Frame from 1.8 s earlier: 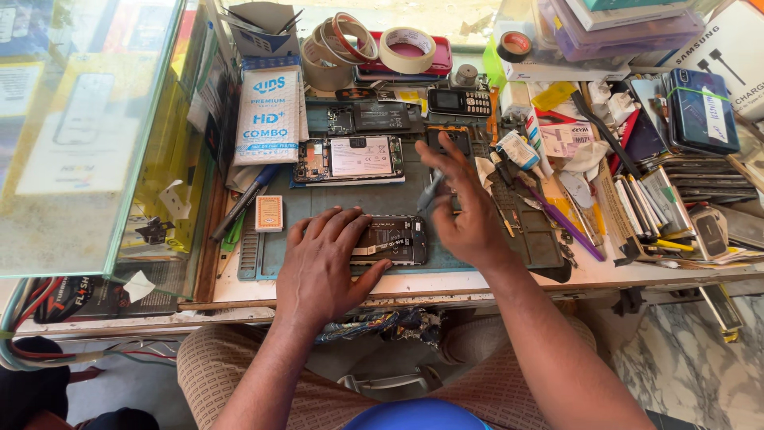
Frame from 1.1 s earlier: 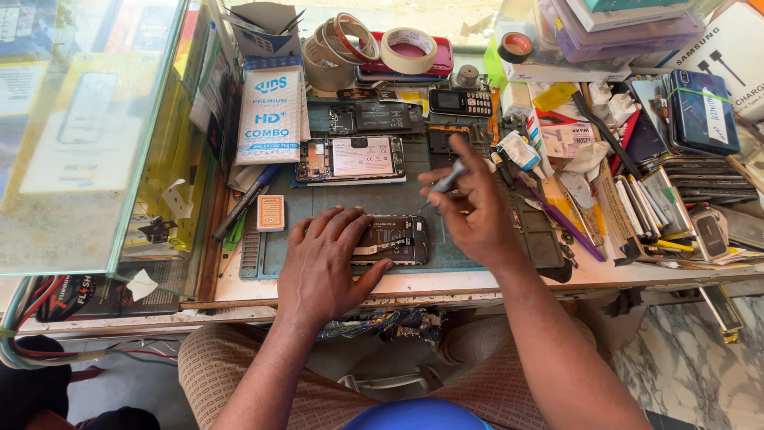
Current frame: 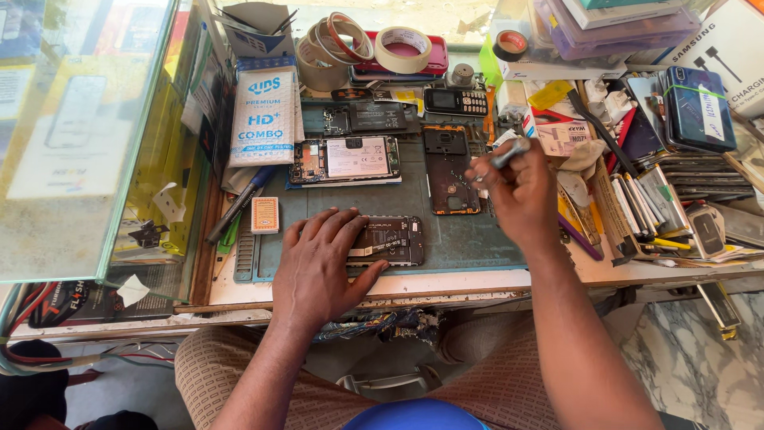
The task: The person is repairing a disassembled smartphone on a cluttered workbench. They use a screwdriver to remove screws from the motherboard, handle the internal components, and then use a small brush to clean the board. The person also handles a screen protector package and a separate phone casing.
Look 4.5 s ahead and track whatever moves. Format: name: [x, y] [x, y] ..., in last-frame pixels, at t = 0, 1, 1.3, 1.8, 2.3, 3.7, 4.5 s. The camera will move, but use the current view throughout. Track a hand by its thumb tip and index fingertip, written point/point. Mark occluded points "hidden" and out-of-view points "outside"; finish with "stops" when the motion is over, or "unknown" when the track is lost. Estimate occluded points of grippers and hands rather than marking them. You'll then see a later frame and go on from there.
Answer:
grey precision screwdriver: [501, 159] [436, 216] [436, 216] [429, 224] [433, 221] stops
right hand: [481, 163]/[498, 148] [423, 233]/[439, 185] [421, 234]/[436, 187] [415, 245]/[423, 198] [435, 230]/[429, 195] [433, 234]/[432, 188] [456, 229]/[427, 191]

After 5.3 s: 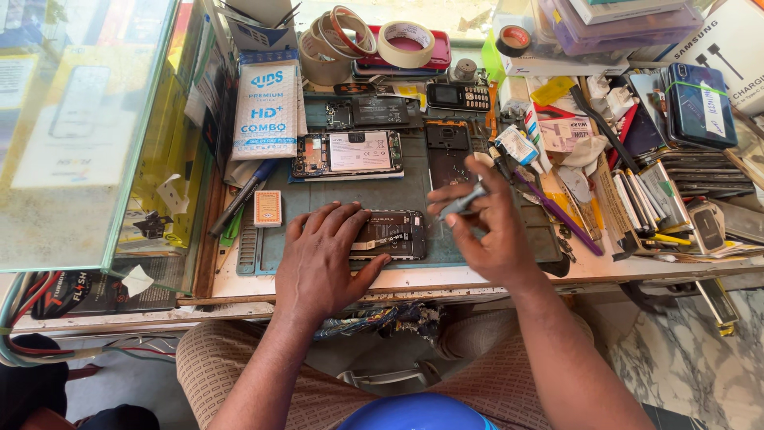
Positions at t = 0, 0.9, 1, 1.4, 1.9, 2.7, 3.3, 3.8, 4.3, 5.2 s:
grey precision screwdriver: [457, 204] [525, 135] [537, 140] [506, 184] [513, 205] stops
thin metal pry tool: hidden hidden hidden hidden hidden [557, 212] [541, 217] [494, 265] [483, 294] [481, 300]
crumpled white tissue: [483, 160] [483, 160] [483, 160] [483, 160] [483, 160] [506, 175] [479, 163] stops
left hand: [383, 257]/[359, 209] [382, 258]/[359, 212] [381, 259]/[360, 211] [382, 259]/[361, 212] [381, 258]/[361, 212] [383, 259]/[362, 212] [379, 259]/[358, 211] [405, 268]/[387, 204] [425, 271]/[400, 208] [415, 264]/[406, 211]
right hand: [450, 217]/[469, 160] [507, 135]/[513, 129] [517, 147]/[522, 144] [503, 206]/[520, 187] [489, 206]/[500, 203] [548, 197]/[545, 206] [526, 238]/[528, 223] [443, 267]/[446, 261] [435, 275]/[446, 272] [435, 279]/[443, 276]

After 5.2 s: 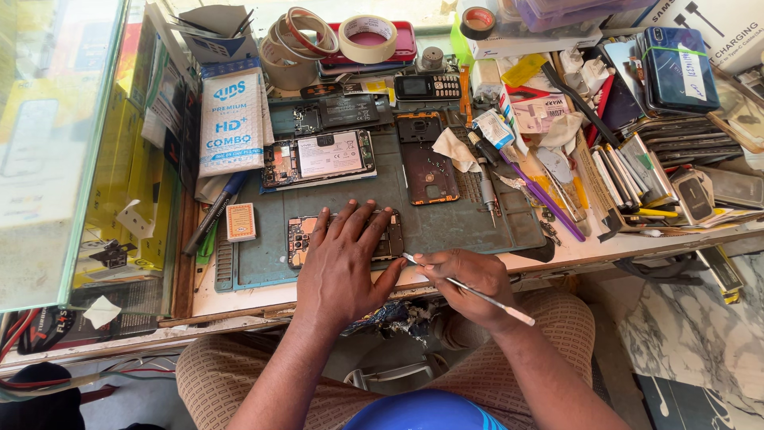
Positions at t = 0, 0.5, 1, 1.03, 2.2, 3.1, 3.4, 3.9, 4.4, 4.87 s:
thin metal pry tool: [468, 288] [468, 291] [458, 307] [457, 307] [472, 293] [463, 312] [459, 310] [476, 260] [431, 261] [509, 183]
small black phone speaker cover: [395, 234] [395, 234] [395, 234] [395, 234] [395, 234] [395, 234] [399, 234] [395, 231] [394, 230] [431, 160]
left hand: [398, 259]/[384, 206] [396, 256]/[384, 209] [396, 256]/[386, 208] [396, 256]/[386, 207] [395, 259]/[386, 206] [395, 256]/[385, 207] [392, 253]/[385, 206] [389, 243]/[380, 205] [379, 239]/[380, 196] [377, 245]/[373, 186]
right hand: [421, 272]/[427, 268] [422, 273]/[429, 271] [415, 278]/[425, 276] [415, 278]/[425, 276] [422, 275]/[427, 266] [416, 283]/[428, 282] [414, 278]/[428, 280] [426, 236]/[422, 222] [396, 248]/[400, 231] [460, 158]/[464, 153]

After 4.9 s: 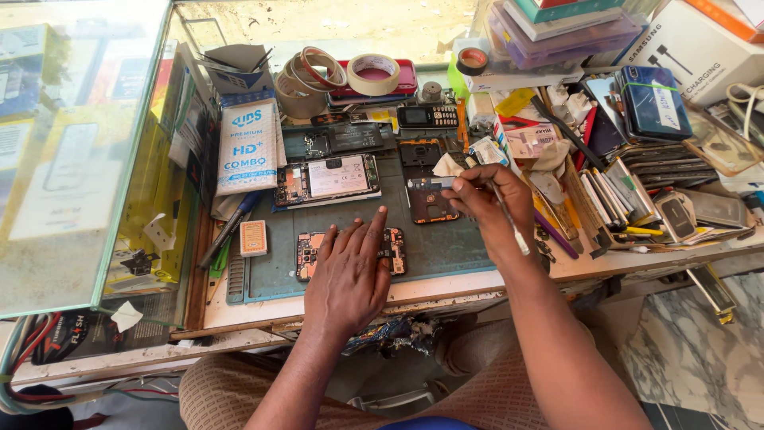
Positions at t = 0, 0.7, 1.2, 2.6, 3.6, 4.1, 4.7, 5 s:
opened black smartphone: [351, 254] [351, 254] [351, 254] [346, 249] [373, 257] [398, 291] [399, 301] [405, 301]
thin metal pry tool: [503, 205] [469, 145] [490, 198] [513, 218] stops
small black phone speaker cover: [431, 184] [420, 143] stops
left hand: [381, 263]/[377, 207] [375, 270]/[372, 208] [368, 266]/[367, 207] [351, 320]/[331, 277] [350, 310]/[337, 271] [360, 281]/[372, 282] [365, 282]/[373, 282] [402, 305]/[353, 263]
right hand: [458, 183]/[461, 178] [441, 139]/[445, 135] [470, 189]/[470, 189] [364, 277]/[355, 217] [394, 271]/[393, 239] [420, 306]/[417, 277] [417, 323]/[420, 290] [414, 327]/[422, 296]

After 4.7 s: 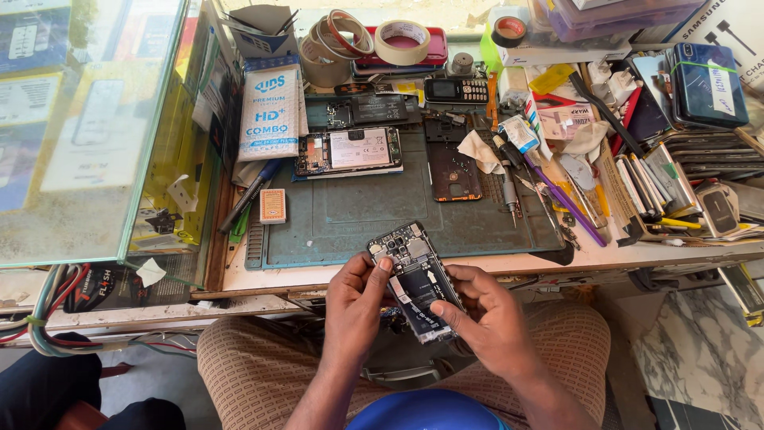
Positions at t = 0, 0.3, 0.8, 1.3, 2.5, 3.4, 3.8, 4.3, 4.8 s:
opened black smartphone: [418, 282] [425, 282] [409, 301] [426, 289] [432, 275] [443, 267] [461, 263] [449, 272] [425, 291]
left hand: [385, 260]/[393, 261] [423, 286]/[374, 240] [404, 285]/[377, 243] [399, 281]/[377, 237] [440, 324]/[402, 262] [445, 336]/[428, 290] [454, 348]/[446, 299] [439, 315]/[400, 251] [463, 298]/[384, 235]
right hand: [436, 305]/[440, 272] [433, 308]/[443, 279] [416, 351]/[423, 296] [458, 315]/[442, 288] [465, 304]/[452, 274] [470, 302]/[463, 273] [482, 296]/[479, 268] [470, 309]/[467, 278] [441, 328]/[442, 302]

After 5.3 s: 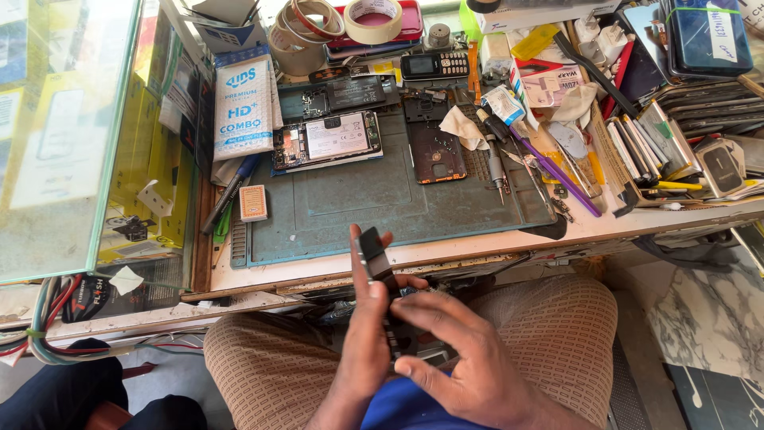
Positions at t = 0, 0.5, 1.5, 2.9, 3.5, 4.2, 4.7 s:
opened black smartphone: [384, 294] [371, 311] [382, 325] [383, 321] [387, 318] [403, 344] [410, 349]
small thin blade: hidden hidden hidden [497, 168] [457, 273] [442, 285] [438, 288]
left hand: [376, 281]/[357, 228] [332, 287]/[350, 235] [341, 292]/[372, 246] [337, 288]/[384, 248] [341, 284]/[381, 245] [366, 321]/[415, 267] [377, 320]/[425, 275]
right hand: [402, 366]/[399, 308] [508, 246]/[510, 228] [500, 210]/[510, 186] [497, 182]/[505, 173] [468, 270]/[468, 254] [463, 293]/[465, 279] [456, 296]/[457, 286]

